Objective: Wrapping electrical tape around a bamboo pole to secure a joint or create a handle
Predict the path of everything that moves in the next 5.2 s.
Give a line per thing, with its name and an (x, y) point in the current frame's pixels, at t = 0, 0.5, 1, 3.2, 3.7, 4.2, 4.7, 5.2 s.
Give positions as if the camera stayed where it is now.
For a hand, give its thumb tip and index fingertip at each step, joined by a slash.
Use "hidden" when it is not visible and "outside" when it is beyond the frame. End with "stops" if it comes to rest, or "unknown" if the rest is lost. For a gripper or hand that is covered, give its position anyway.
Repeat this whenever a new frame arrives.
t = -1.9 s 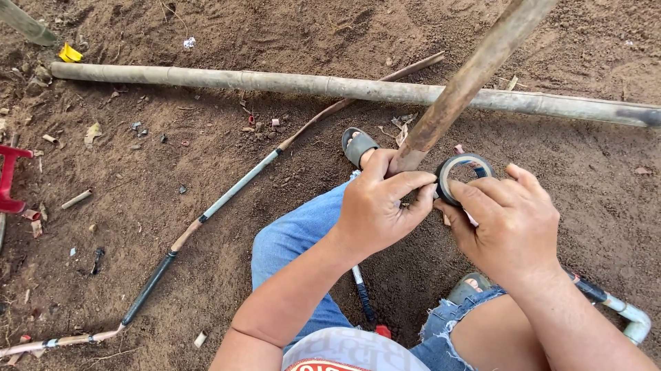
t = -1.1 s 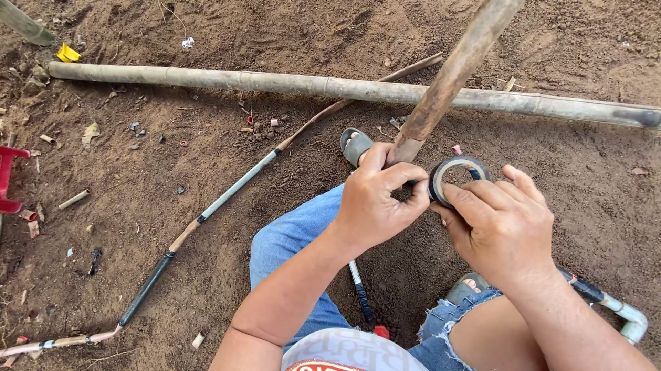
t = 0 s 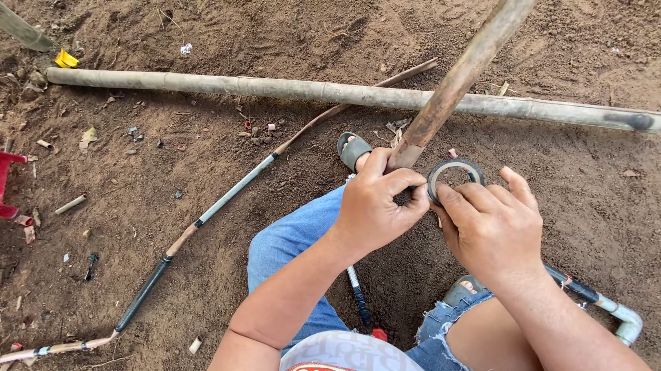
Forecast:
brown wooden pole: (454, 87) (455, 87) (455, 87) hidden hidden (447, 179) (463, 112) (487, 121)
roll of black electrical tape: (455, 183) (453, 184) (450, 186) hidden hidden (426, 197) (418, 193) (423, 197)

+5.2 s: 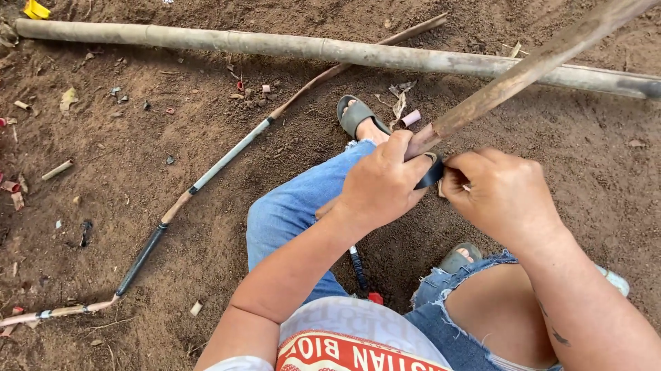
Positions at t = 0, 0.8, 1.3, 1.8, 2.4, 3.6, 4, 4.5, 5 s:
brown wooden pole: (506, 85) (486, 78) (481, 76) (457, 70) (463, 69) (472, 63) (470, 66) (469, 61) (452, 51)
roll of black electrical tape: (430, 171) (424, 169) (430, 168) (418, 169) (421, 168) (419, 159) (428, 155) (431, 155) (424, 160)
left hand: (418, 179)/(424, 160) (420, 176)/(421, 159) (428, 174)/(428, 159) (431, 170)/(413, 164) (426, 166)/(418, 156) (422, 153)/(417, 147) (429, 149)/(426, 141) (435, 156)/(425, 147) (437, 170)/(429, 153)
right hand: (458, 170)/(459, 167) (450, 175)/(449, 163) (452, 156)/(458, 156) (503, 137)/(495, 144) (440, 153)/(442, 156) (440, 156)/(437, 148) (450, 134)/(448, 139) (464, 127)/(455, 137) (478, 159)/(467, 133)

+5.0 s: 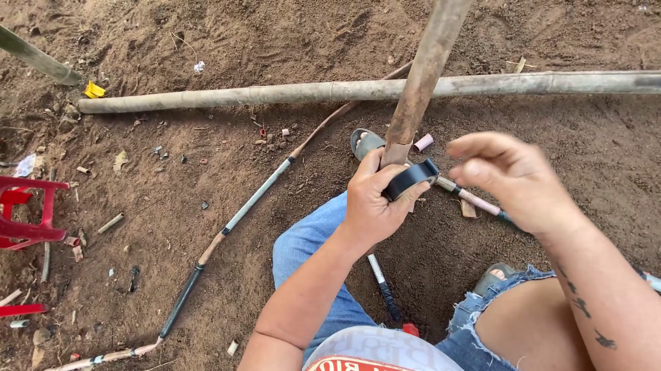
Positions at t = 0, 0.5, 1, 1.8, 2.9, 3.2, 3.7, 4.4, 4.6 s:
brown wooden pole: (421, 82) (417, 82) (417, 52) (395, 83) (456, 65) (462, 55) (479, 53) (499, 56) (507, 57)
roll of black electrical tape: (412, 179) (441, 177) (495, 138) (462, 173) (444, 185) (441, 188) (445, 192) (450, 194) (450, 190)
left hand: (425, 187)/(416, 173) (429, 206)/(410, 179) (403, 166)/(369, 134) (392, 166)/(395, 154) (412, 184)/(408, 172) (410, 177)/(408, 175) (413, 185)/(413, 175) (416, 194)/(414, 184) (419, 200)/(418, 181)
right hand: (465, 174)/(452, 150) (456, 192)/(450, 167) (492, 135)/(490, 126) (445, 196)/(449, 159) (441, 210)/(438, 175) (440, 216)/(437, 186) (442, 217)/(445, 186) (448, 217)/(449, 189) (448, 215)/(451, 185)

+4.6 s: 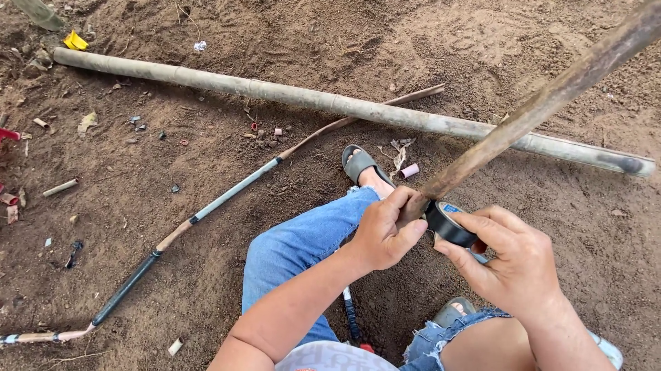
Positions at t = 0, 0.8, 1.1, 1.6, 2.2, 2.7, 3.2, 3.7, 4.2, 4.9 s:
brown wooden pole: (527, 117) (525, 125) (527, 124) (527, 126) (526, 131) (525, 132) (524, 130) (523, 130) (493, 124) (454, 131)
left hand: (421, 227)/(421, 209) (418, 220)/(422, 210) (417, 217)/(421, 210) (421, 211)/(418, 212) (421, 218)/(422, 215) (421, 215)/(419, 217) (421, 210)/(422, 218) (426, 206)/(415, 222) (421, 194)/(426, 217) (409, 192)/(421, 225)
right hand: (445, 246)/(453, 219) (439, 250)/(454, 221) (438, 252)/(453, 223) (439, 250)/(455, 223) (442, 251)/(453, 223) (442, 252)/(453, 224) (441, 249)/(452, 224) (440, 248)/(451, 225) (441, 243)/(452, 224) (445, 230)/(463, 219)

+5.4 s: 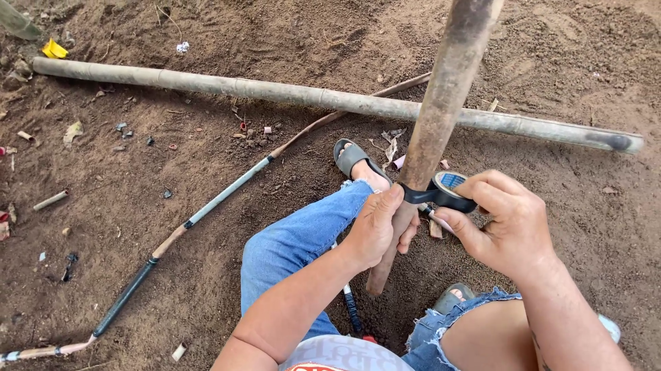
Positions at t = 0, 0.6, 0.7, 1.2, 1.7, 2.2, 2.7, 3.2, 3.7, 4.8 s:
brown wooden pole: (436, 124) (425, 151) (426, 157) (458, 169) (526, 261) (517, 232) (506, 226) (505, 223) (500, 217) (451, 139)
roll of black electrical tape: (452, 192) (447, 197) (450, 201) (469, 219) (444, 212) (443, 196) (439, 195) (438, 195) (443, 191) (446, 218)
left hand: (396, 185)/(413, 219) (392, 202)/(410, 238) (395, 208)/(417, 237) (408, 227)/(418, 264) (423, 247)/(404, 267) (429, 230)/(399, 228) (428, 222)/(418, 216) (426, 217)/(427, 214) (418, 215)/(437, 196) (402, 205)/(416, 185)
right hand: (443, 212)/(455, 198) (437, 218)/(445, 202) (438, 223)/(444, 206) (446, 240)/(441, 208) (451, 247)/(445, 226) (439, 230)/(443, 205) (446, 230)/(441, 199) (441, 228)/(439, 197) (439, 223)/(446, 204) (432, 252)/(452, 238)

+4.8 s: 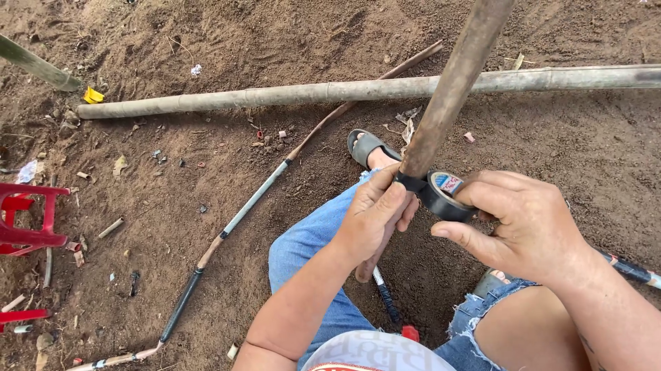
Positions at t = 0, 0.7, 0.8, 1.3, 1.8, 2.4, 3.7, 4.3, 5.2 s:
brown wooden pole: (444, 109) (441, 116) (444, 118) (546, 178) (554, 180) (540, 157) (506, 80) (459, 97) (442, 99)
roll of black electrical tape: (449, 196) (470, 199) (473, 196) (480, 186) (486, 169) (488, 161) (460, 203) (452, 205) (463, 214)
left hand: (402, 189)/(417, 164) (401, 215)/(421, 185) (400, 220)/(421, 191) (422, 243)/(449, 220) (451, 235)/(441, 203) (454, 216)/(434, 173) (424, 188)/(415, 164) (421, 186)/(439, 168) (409, 197)/(419, 162)
right hand: (438, 234)/(459, 216) (457, 218)/(485, 210) (458, 214)/(487, 206) (465, 214)/(493, 215) (485, 203)/(502, 192) (482, 192)/(498, 168) (455, 244)/(467, 218) (456, 246)/(457, 216) (460, 253)/(471, 229)

